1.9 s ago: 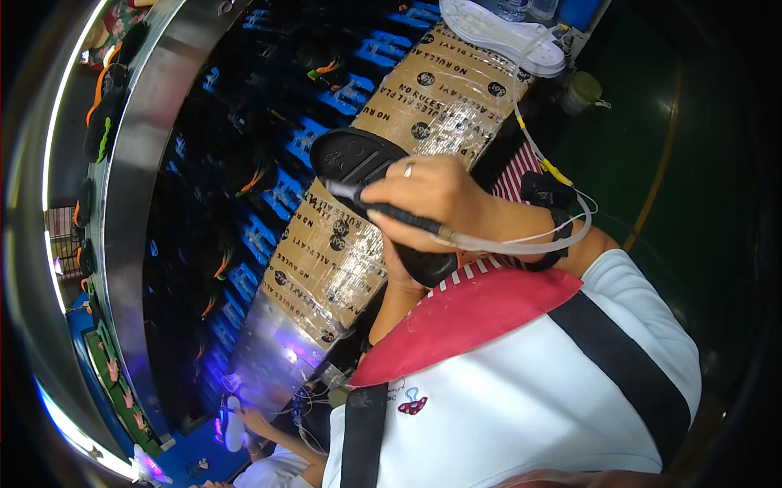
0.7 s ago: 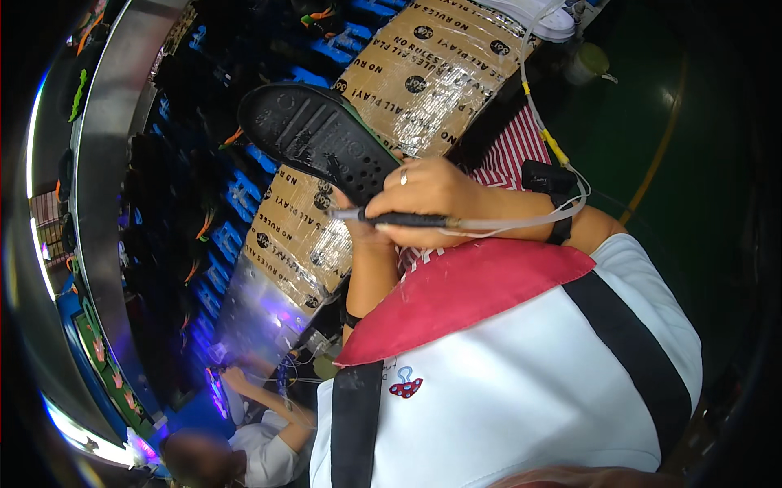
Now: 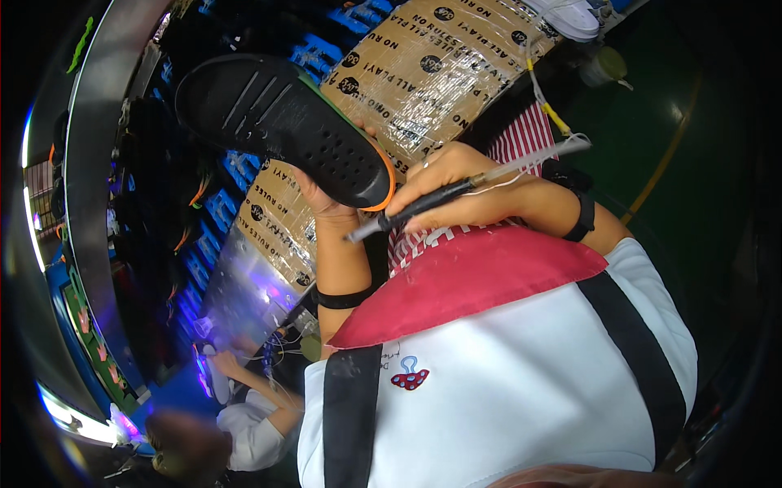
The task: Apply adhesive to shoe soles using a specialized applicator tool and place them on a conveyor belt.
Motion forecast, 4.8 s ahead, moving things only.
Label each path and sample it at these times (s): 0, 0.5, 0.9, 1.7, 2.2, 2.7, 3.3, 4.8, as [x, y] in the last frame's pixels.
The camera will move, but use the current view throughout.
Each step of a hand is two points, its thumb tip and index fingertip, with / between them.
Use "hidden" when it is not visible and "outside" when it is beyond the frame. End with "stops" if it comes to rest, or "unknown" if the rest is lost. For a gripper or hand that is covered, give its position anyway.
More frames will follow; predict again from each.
black glue applicator brush with tube: [418, 206] [426, 207] [434, 217] [432, 219] [427, 150] [413, 141] [368, 131] [362, 178]
black sole with orange-green trim: [291, 128] [336, 105] [410, 119] [398, 142] [305, 148] [351, 152] [378, 152] [322, 136]
left hand: [287, 161]/[332, 115] [307, 146]/[338, 119] [353, 127]/[379, 123] [363, 136]/[382, 143] [275, 173]/[310, 134] [321, 182]/[362, 144] [357, 179]/[395, 156] [298, 178]/[347, 124]
right hand: [417, 233]/[396, 215] [425, 222]/[405, 208] [439, 232]/[418, 221] [429, 233]/[410, 220] [434, 166]/[420, 142] [403, 149]/[397, 137] [363, 137]/[358, 118] [356, 189]/[346, 169]

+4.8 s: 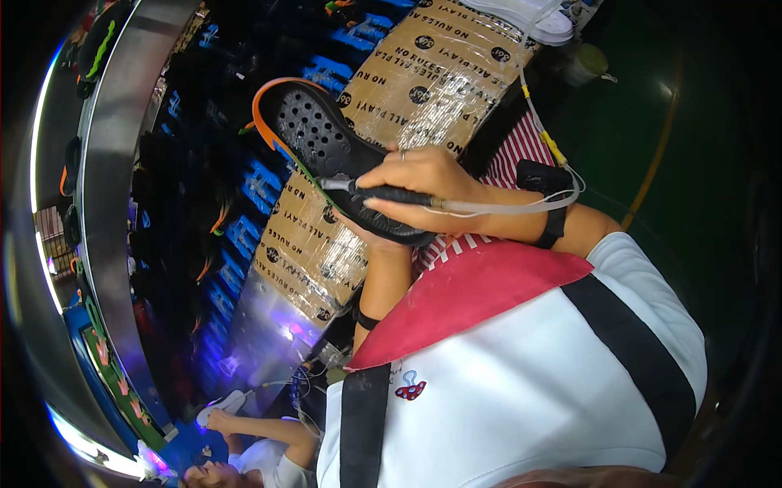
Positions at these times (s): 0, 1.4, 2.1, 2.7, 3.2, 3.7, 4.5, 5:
black glue applicator brush with tube: [381, 193] [415, 252] [418, 258] [424, 259] [418, 170] [404, 200] [436, 153] [453, 145]
black sole with orange-green trim: [338, 162] [316, 160] [390, 186] [380, 203] [382, 209] [361, 192] [75, 277] [62, 185]
left hand: [319, 203]/[360, 149] [262, 199]/[310, 145] [334, 166]/[361, 169] [331, 176]/[352, 181] [341, 200]/[372, 189] [319, 204]/[356, 180] [115, 336]/[93, 274] [75, 256]/[81, 238]
right hand: [376, 203]/[366, 185] [422, 268]/[399, 260] [420, 271]/[400, 265] [428, 275]/[409, 267] [415, 174]/[408, 164] [406, 207]/[394, 192] [438, 161]/[429, 146] [454, 151]/[446, 136]

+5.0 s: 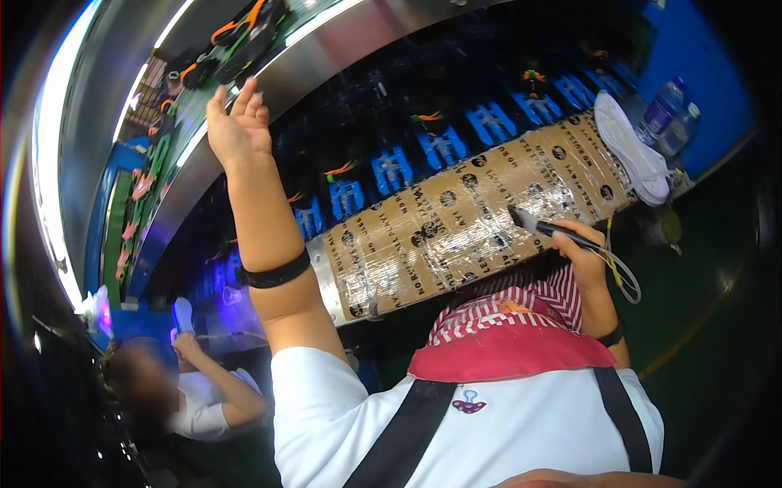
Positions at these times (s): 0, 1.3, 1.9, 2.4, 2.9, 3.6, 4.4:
black glue applicator brush with tube: [556, 231] [515, 229] [523, 239] [542, 229] [544, 233] [476, 242] [472, 270]
black sole with orange-green trim: hidden [153, 162] [159, 197] [404, 252] [422, 254] [473, 240] [459, 220]
left hand: [217, 91]/[224, 87] [151, 171]/[146, 173] [164, 212]/[169, 199] [400, 275]/[403, 264] [411, 265]/[445, 254] [454, 250]/[487, 244] [440, 235]/[479, 231]
right hand: [555, 235]/[554, 223] [506, 235]/[507, 225] [515, 244]/[512, 231] [540, 235]/[537, 220] [545, 237]/[540, 224] [473, 252]/[477, 239] [474, 273]/[474, 259]

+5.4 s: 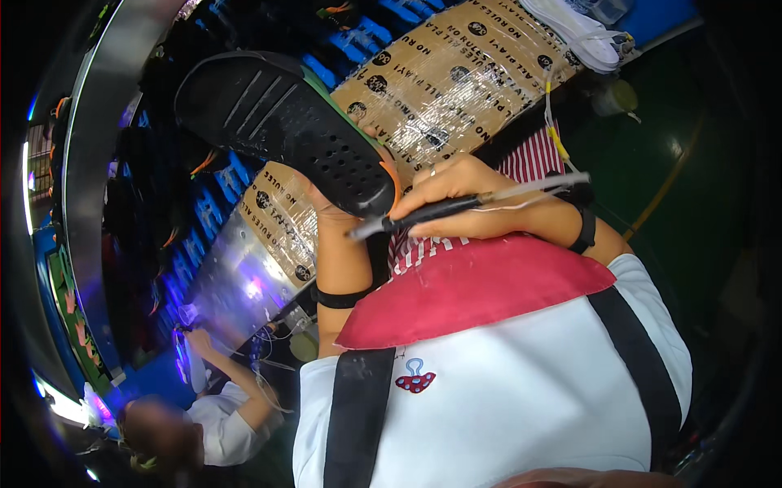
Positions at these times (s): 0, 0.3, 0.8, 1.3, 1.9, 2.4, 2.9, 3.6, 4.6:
black glue applicator brush with tube: [418, 216] [421, 229] [418, 207] [423, 215] [449, 166] [459, 133] [437, 97] [407, 105] [405, 156]
black sole with orange-green trim: [291, 128] [295, 123] [383, 110] [421, 136] [309, 100] [370, 156] [405, 148] hidden [364, 124]
left hand: [284, 165]/[335, 114] [286, 165]/[337, 118] [331, 133]/[359, 116] [382, 129]/[403, 126] [286, 140]/[308, 110] [334, 180]/[381, 151] [367, 173]/[429, 153] unknown
right hand: [420, 228]/[401, 208] [422, 244]/[401, 227] [423, 220]/[407, 204] [433, 228]/[413, 213] [449, 183]/[434, 163] [456, 142]/[446, 126] [427, 104]/[428, 88] [400, 110]/[400, 91] [397, 171]/[387, 145]

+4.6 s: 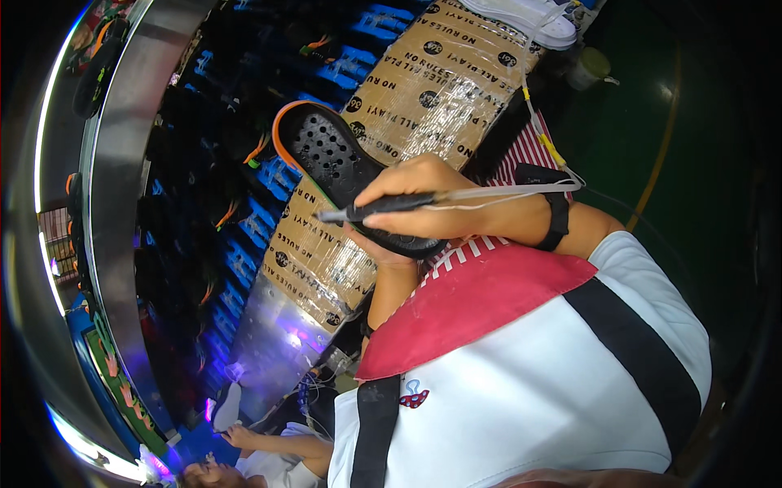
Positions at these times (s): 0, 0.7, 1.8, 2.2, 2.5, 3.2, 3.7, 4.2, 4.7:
black glue applicator brush with tube: [381, 206] [366, 205] [405, 242] [406, 226] [410, 230] [419, 230] [434, 237] [444, 123] [419, 160]
black sole with orange-green trim: [348, 177] [353, 175] [287, 191] [318, 161] [360, 156] [404, 185] [393, 193] [390, 198] [358, 192]
left hand: [336, 221]/[367, 174] [342, 219]/[368, 180] [280, 227]/[312, 163] [278, 201]/[328, 150] [311, 174]/[343, 149] [365, 160]/[386, 172] [348, 171]/[372, 179] [351, 193]/[382, 188] [309, 225]/[338, 200]
right hand: [377, 222]/[363, 201] [367, 217]/[363, 199] [408, 255]/[389, 242] [417, 252]/[396, 242] [421, 248]/[402, 236] [431, 246]/[413, 239] [436, 248]/[418, 236] [431, 130]/[428, 122] [424, 173]/[411, 157]

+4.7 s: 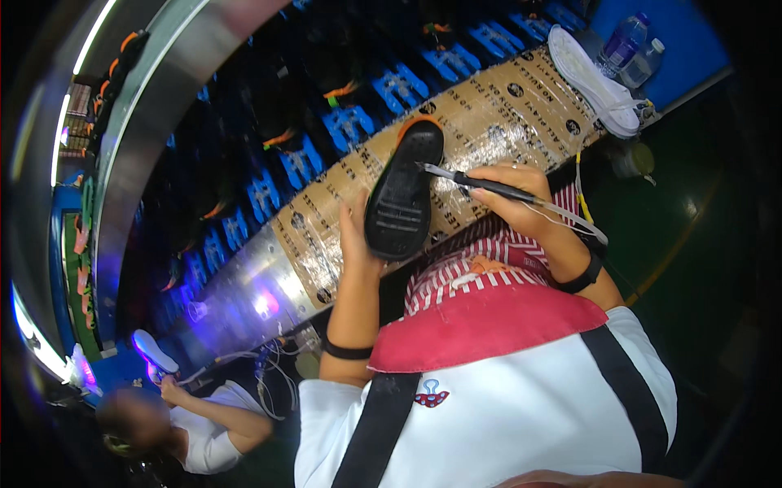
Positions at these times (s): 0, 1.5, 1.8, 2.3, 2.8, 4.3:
black glue applicator brush with tube: [479, 184] [526, 185] [503, 184] [459, 181] [460, 171] [516, 168]
black sole with orange-green trim: [403, 189] [163, 9] [163, 9] [163, 9] [163, 9] hidden
black sole with orange-green trim: hidden [80, 216] [80, 216] [86, 202] [83, 189] [368, 212]
left hand: [347, 199]/[379, 188] [122, 124]/[105, 139] [102, 199]/[90, 211] [94, 245]/[76, 247] [85, 220]/[77, 211] [357, 224]/[384, 208]
right hand: [479, 197]/[473, 179] [524, 193]/[519, 176] [501, 191]/[497, 177] [458, 189]/[456, 177] [462, 179]/[459, 167] [519, 172]/[513, 159]

